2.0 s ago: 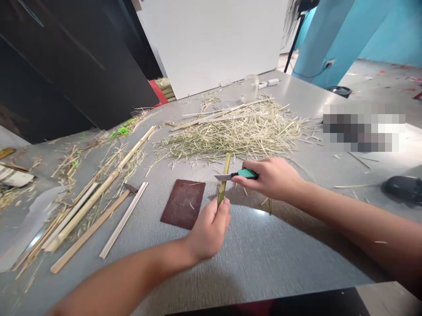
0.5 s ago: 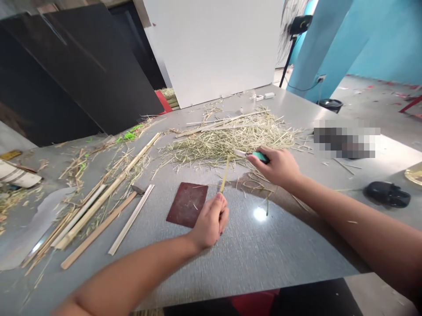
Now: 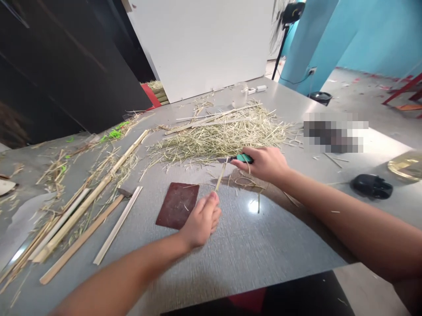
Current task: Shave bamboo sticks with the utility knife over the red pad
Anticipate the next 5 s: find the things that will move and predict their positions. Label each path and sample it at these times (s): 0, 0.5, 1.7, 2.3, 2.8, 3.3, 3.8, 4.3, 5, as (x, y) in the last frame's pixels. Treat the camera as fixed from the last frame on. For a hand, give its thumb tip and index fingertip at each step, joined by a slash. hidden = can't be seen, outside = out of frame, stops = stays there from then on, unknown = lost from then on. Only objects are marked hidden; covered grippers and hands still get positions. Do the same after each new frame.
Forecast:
short green bamboo stick: (217, 189) (215, 191) (205, 191) (203, 189) (199, 191) (201, 198) (203, 192) stops
teal and black utility knife: (243, 159) (256, 140) (210, 126) (220, 172) (224, 156) (220, 180) (222, 182) (229, 149) (221, 182)
left hand: (218, 189)/(213, 208) (222, 197)/(217, 216) (210, 193)/(212, 199) (207, 192)/(210, 187) (204, 188)/(207, 200) (214, 190)/(216, 204) (212, 191)/(206, 211) (213, 190)/(209, 212) (223, 200)/(209, 210)
right hand: (228, 163)/(247, 164) (245, 145)/(259, 142) (195, 125)/(211, 134) (205, 179)/(230, 175) (212, 157)/(232, 160) (206, 180)/(227, 182) (210, 182)/(229, 184) (221, 144)/(236, 154) (209, 180)/(228, 182)

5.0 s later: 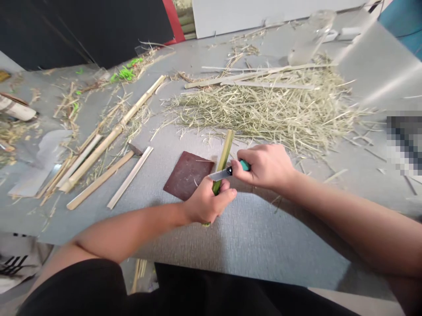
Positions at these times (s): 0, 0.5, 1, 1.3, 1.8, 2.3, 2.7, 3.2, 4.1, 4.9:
short green bamboo stick: (218, 177) (216, 179) (218, 181) (218, 179) (217, 179) (224, 183) (241, 230) (209, 181) (211, 148) (217, 164)
teal and black utility knife: (242, 167) (271, 127) (242, 168) (259, 133) (269, 128) (263, 130) (302, 110) (318, 215) (296, 116) (244, 159)
left hand: (240, 191)/(221, 195) (236, 182)/(214, 202) (238, 185)/(220, 197) (244, 184)/(221, 195) (234, 178)/(217, 198) (238, 184)/(217, 205) (258, 236)/(219, 256) (223, 180)/(220, 200) (230, 144)/(221, 160) (238, 171)/(217, 179)
right hand: (229, 162)/(248, 168) (259, 117)/(274, 136) (229, 163)/(250, 170) (247, 128)/(263, 144) (260, 116)/(271, 138) (253, 124)/(267, 143) (285, 97)/(299, 126) (286, 165)/(305, 181) (307, 91)/(292, 130) (234, 152)/(250, 162)

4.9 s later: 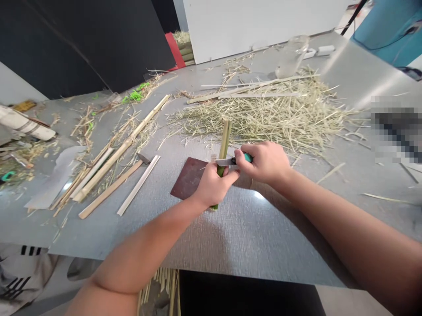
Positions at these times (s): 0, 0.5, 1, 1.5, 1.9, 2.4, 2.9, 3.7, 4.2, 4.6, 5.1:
short green bamboo stick: (221, 165) (224, 165) (223, 167) (223, 169) (226, 176) (222, 168) (222, 171) (224, 173) (226, 174) (234, 180) (225, 171)
teal and black utility knife: (245, 159) (243, 161) (258, 145) (243, 159) (260, 136) (257, 143) (240, 162) (246, 153) (248, 149) (266, 133) (252, 149)
left hand: (241, 170)/(222, 179) (242, 172)/(226, 181) (245, 166)/(227, 177) (241, 178)/(222, 180) (254, 188)/(228, 186) (245, 166)/(226, 179) (253, 175)/(226, 183) (248, 169)/(229, 181) (247, 168)/(230, 182) (261, 185)/(237, 196) (249, 169)/(227, 185)
right hand: (236, 153)/(251, 162) (234, 154)/(248, 164) (249, 137)/(260, 151) (236, 152)/(249, 163) (258, 128)/(264, 144) (248, 137)/(256, 150) (232, 156)/(244, 165) (239, 147)/(249, 159) (244, 141)/(252, 155) (262, 126)/(267, 144) (244, 141)/(252, 156)

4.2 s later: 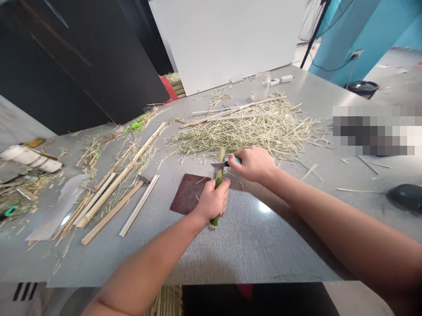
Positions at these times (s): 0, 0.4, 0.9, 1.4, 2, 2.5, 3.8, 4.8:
short green bamboo stick: (218, 185) (225, 189) (216, 182) (213, 184) (220, 188) (211, 179) (216, 182) (226, 189)
teal and black utility knife: (236, 162) (249, 147) (239, 161) (230, 174) (245, 150) (243, 154) (231, 169) (259, 137)
left hand: (235, 177)/(223, 192) (248, 192)/(230, 205) (236, 179)/(220, 195) (239, 190)/(218, 193) (248, 201)/(221, 198) (230, 179)/(214, 186) (231, 185)/(218, 188) (242, 188)/(225, 197)
right hand: (231, 155)/(241, 166) (244, 142)/(252, 156) (230, 155)/(240, 167) (222, 168)/(234, 177) (244, 139)/(251, 151) (235, 149)/(244, 161) (224, 164)/(235, 173) (252, 132)/(258, 148)

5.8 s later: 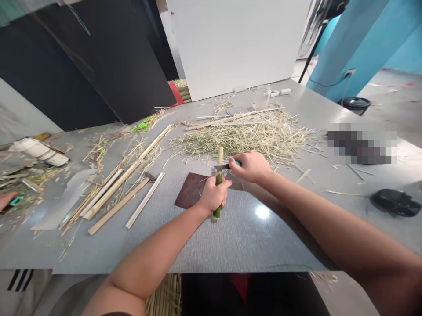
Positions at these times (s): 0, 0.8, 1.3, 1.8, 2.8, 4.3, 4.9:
short green bamboo stick: (218, 182) (220, 181) (221, 185) (222, 184) (216, 181) (216, 182) (218, 173)
teal and black utility knife: (236, 164) (255, 147) (241, 159) (258, 145) (241, 159) stops
left hand: (237, 180)/(223, 186) (229, 170)/(227, 183) (229, 171)/(225, 182) (232, 174)/(227, 185) (231, 170)/(222, 178) (238, 182)/(221, 182) (238, 178)/(220, 183)
right hand: (232, 158)/(241, 168) (249, 140)/(255, 155) (233, 155)/(243, 167) (252, 138)/(257, 153) (234, 153)/(244, 164) (223, 161)/(231, 159) (229, 153)/(242, 161)

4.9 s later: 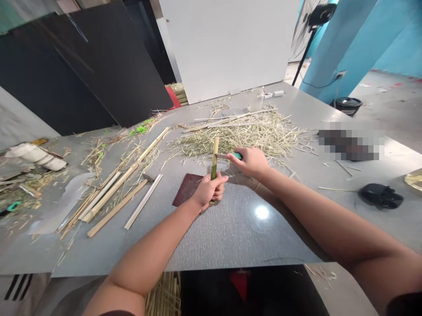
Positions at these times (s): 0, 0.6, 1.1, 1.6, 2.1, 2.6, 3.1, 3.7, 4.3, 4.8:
short green bamboo stick: (214, 173) (221, 179) (218, 177) (221, 180) (217, 177) (219, 179) (214, 174) (220, 178) stops
teal and black utility knife: (235, 156) (241, 153) (251, 146) (240, 158) (239, 160) (237, 159) (242, 156) (238, 161) (246, 152) (240, 158)
left hand: (233, 178)/(216, 183) (237, 185)/(221, 189) (240, 182)/(221, 188) (244, 191)/(222, 194) (240, 187)/(218, 192) (244, 189)/(222, 194) (231, 175)/(216, 187) (240, 186)/(222, 192) (236, 180)/(222, 191) (232, 177)/(225, 190)
right hand: (225, 154)/(238, 161) (237, 147)/(244, 159) (243, 139)/(250, 155) (234, 150)/(242, 161) (231, 153)/(241, 163) (231, 152)/(240, 163) (236, 148)/(245, 159) (230, 154)/(240, 164) (239, 144)/(248, 157) (232, 152)/(242, 161)

